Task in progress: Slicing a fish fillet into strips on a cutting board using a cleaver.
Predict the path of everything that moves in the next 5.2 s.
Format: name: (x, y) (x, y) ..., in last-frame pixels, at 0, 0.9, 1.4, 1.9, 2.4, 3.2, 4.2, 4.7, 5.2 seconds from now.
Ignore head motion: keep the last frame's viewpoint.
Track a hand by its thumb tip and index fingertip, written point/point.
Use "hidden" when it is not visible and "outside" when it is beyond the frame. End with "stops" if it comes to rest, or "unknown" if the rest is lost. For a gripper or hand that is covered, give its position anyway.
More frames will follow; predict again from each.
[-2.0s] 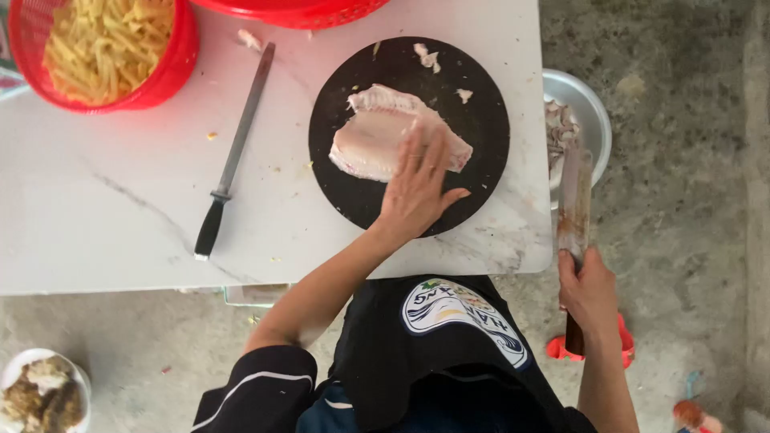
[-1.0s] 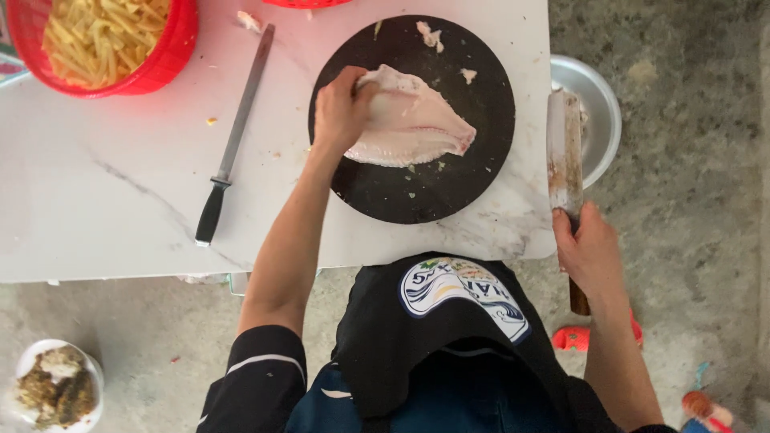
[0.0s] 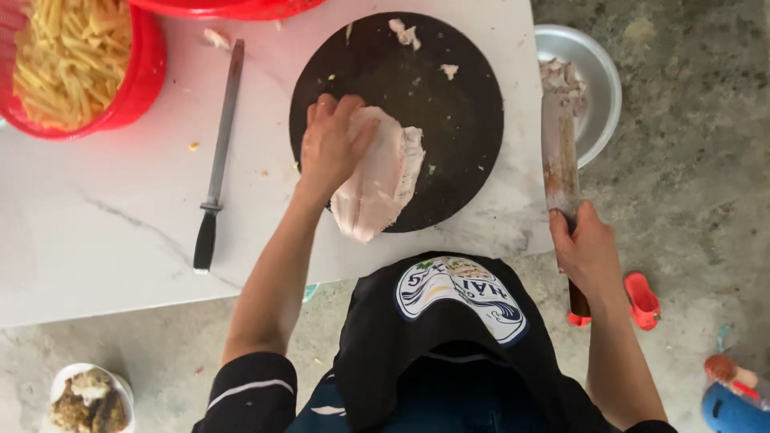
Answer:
pale fish fillet: (375, 172) (374, 178) (374, 176) (374, 175) (369, 173) (376, 163) (395, 167) (389, 149) (386, 152)
wooden-handled cleaver: (561, 178) (537, 167) (534, 174) (531, 181) (524, 186) (514, 199) (508, 172) (496, 176) (474, 161)
left hand: (373, 126)/(361, 105) (373, 112)/(381, 116) (376, 138)/(385, 120) (381, 158)/(393, 139) (404, 140)/(407, 130) (413, 153)/(425, 131) (400, 135)/(397, 107) (450, 148)/(435, 109) (403, 143)/(403, 123)
right hand: (552, 213)/(569, 229) (528, 208)/(543, 220) (524, 216)/(544, 232) (522, 223)/(535, 235) (514, 228)/(530, 243) (506, 237)/(523, 254) (510, 231)/(529, 188) (504, 234)/(523, 186) (489, 220)/(501, 217)

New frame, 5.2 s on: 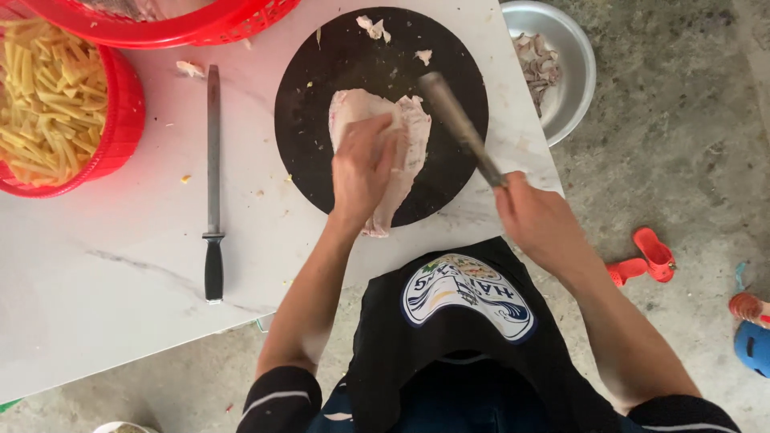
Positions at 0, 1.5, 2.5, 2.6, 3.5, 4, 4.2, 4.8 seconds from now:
pale fish fillet: (378, 150) (351, 149) (371, 133) (366, 122) (365, 125) (357, 139) (367, 145) (357, 142)
wooden-handled cleaver: (468, 138) (461, 111) (491, 100) (472, 96) (487, 106) (464, 163) (471, 123) (484, 127)
left hand: (393, 137)/(389, 117) (406, 136)/(392, 106) (379, 144)/(328, 136) (395, 147)/(358, 119) (426, 178)/(401, 134) (382, 221)/(377, 194) (390, 231)/(384, 206) (423, 234)/(403, 174)
right hand: (497, 195)/(508, 188) (495, 174)/(510, 171) (507, 154)/(525, 162) (492, 148)/(513, 156) (503, 157)/(526, 168) (504, 183)/(533, 177) (525, 148)/(545, 145) (510, 163)/(539, 172)

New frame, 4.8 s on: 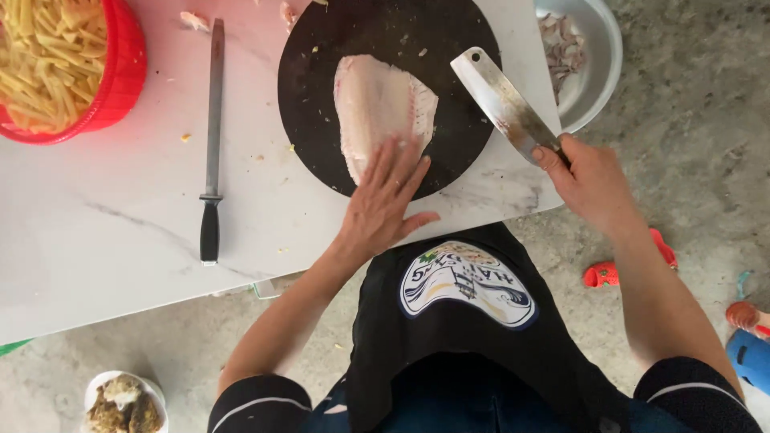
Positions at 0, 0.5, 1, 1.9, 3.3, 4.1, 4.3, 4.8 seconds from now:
pale fish fillet: (381, 118) (386, 116) (393, 108) (405, 104) (395, 80) (365, 85) (357, 124) (363, 120)
wooden-handled cleaver: (511, 115) (514, 120) (507, 119) (516, 108) (519, 109) (504, 107) (515, 113) (498, 54)
left hand: (438, 218)/(424, 156) (419, 191)/(379, 133) (403, 196)/(384, 142) (407, 169)/(391, 137) (383, 119)/(367, 100) (344, 103)/(334, 73) (337, 108)/(337, 82) (353, 106)/(323, 34)
right hand: (535, 154)/(562, 167) (536, 162)/(560, 172) (530, 161)/(558, 176) (526, 167)/(536, 174) (526, 168)/(531, 175) (494, 179)/(507, 176) (501, 182)/(516, 181) (507, 134)/(469, 99)

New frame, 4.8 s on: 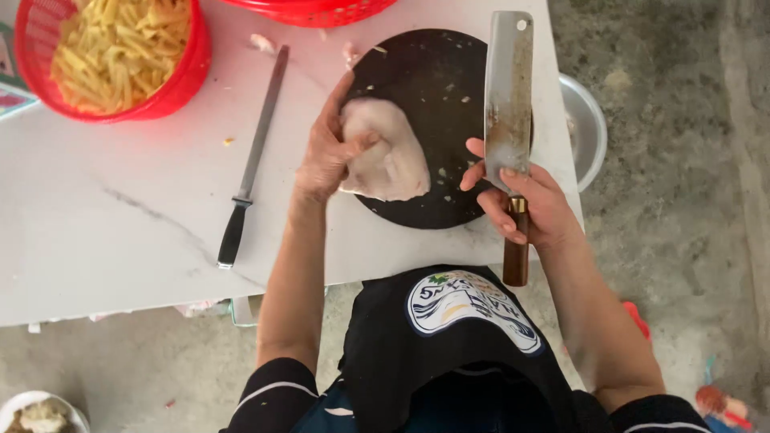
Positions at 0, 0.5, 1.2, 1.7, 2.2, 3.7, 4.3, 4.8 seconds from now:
pale fish fillet: (384, 152) (388, 170) (384, 156) (388, 156) (387, 161) (369, 166) (381, 166) (384, 164)
wooden-handled cleaver: (508, 114) (500, 124) (382, 141) (402, 139) (395, 146) (404, 140) (395, 142) (384, 151)
left hand: (378, 138)/(361, 76) (381, 135)/(374, 137) (374, 139)/(386, 137) (379, 139)/(391, 139) (382, 147)/(388, 140) (360, 148)/(350, 128) (361, 133)/(373, 128) (373, 140)/(382, 139)
right hand: (510, 179)/(479, 148) (516, 143)/(471, 133) (399, 175)/(399, 121) (422, 175)/(408, 136) (410, 185)/(408, 138) (426, 165)/(396, 146) (419, 171)/(398, 144) (405, 186)/(398, 137)

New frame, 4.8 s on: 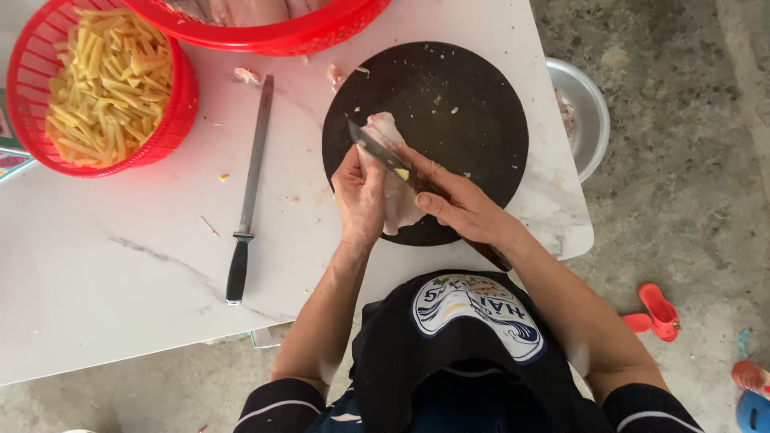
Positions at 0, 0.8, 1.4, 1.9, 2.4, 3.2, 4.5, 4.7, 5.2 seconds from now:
pale fish fillet: (392, 174) (389, 176) (393, 178) (394, 181) (392, 181) (393, 183) (377, 182) stops
wooden-handled cleaver: (392, 164) (387, 167) (415, 139) (391, 165) (389, 166) (419, 147) (461, 144) (445, 145) (423, 161)
left hand: (379, 152)/(388, 149) (386, 164)/(384, 157) (383, 158)/(389, 157) (392, 166)/(390, 162) (389, 171)/(390, 166) (390, 163)/(392, 159) (357, 149)/(354, 141) (367, 157)/(354, 134) (346, 139)/(360, 132)
right hand: (418, 198)/(405, 147) (408, 203)/(399, 154) (435, 184)/(422, 132) (416, 202)/(407, 144) (410, 206)/(408, 146) (446, 187)/(424, 144) (482, 145)/(438, 141) (468, 153)/(428, 149) (448, 170)/(411, 166)

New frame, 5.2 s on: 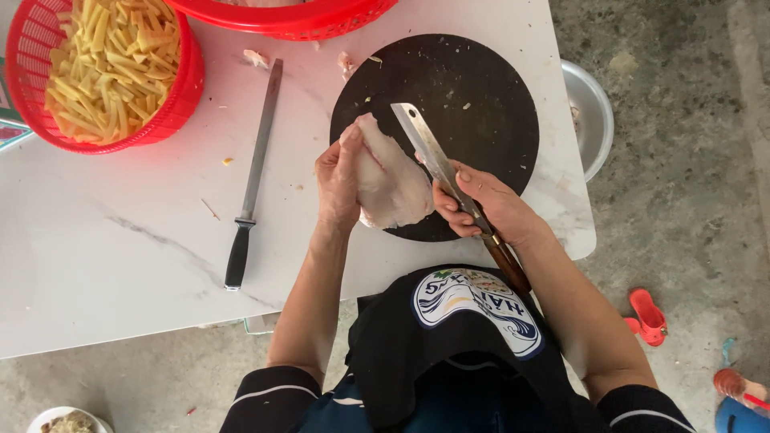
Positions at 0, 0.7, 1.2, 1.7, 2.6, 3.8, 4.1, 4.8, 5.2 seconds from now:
pale fish fillet: (389, 176) (364, 183) (441, 142) (448, 147) (446, 160) (448, 168) (451, 160) stops
wooden-handled cleaver: (433, 159) (628, 250) (628, 235) (579, 190) (493, 154) (479, 172) (475, 123) (495, 135) (475, 152)
left hand: (356, 132)/(370, 126) (321, 157)/(332, 147) (374, 192)/(354, 168) (498, 180)/(502, 136) (463, 138)/(470, 117) (457, 142)/(456, 116) (454, 147)/(457, 117) (453, 144)/(455, 115) (450, 140)/(459, 114)
right hand: (459, 169)/(421, 162) (614, 269)/(614, 276) (614, 268)/(620, 267) (586, 253)/(582, 265) (503, 206)/(517, 210) (485, 238)/(501, 225) (484, 180)/(489, 170) (504, 194)/(518, 194) (499, 223)/(505, 214)

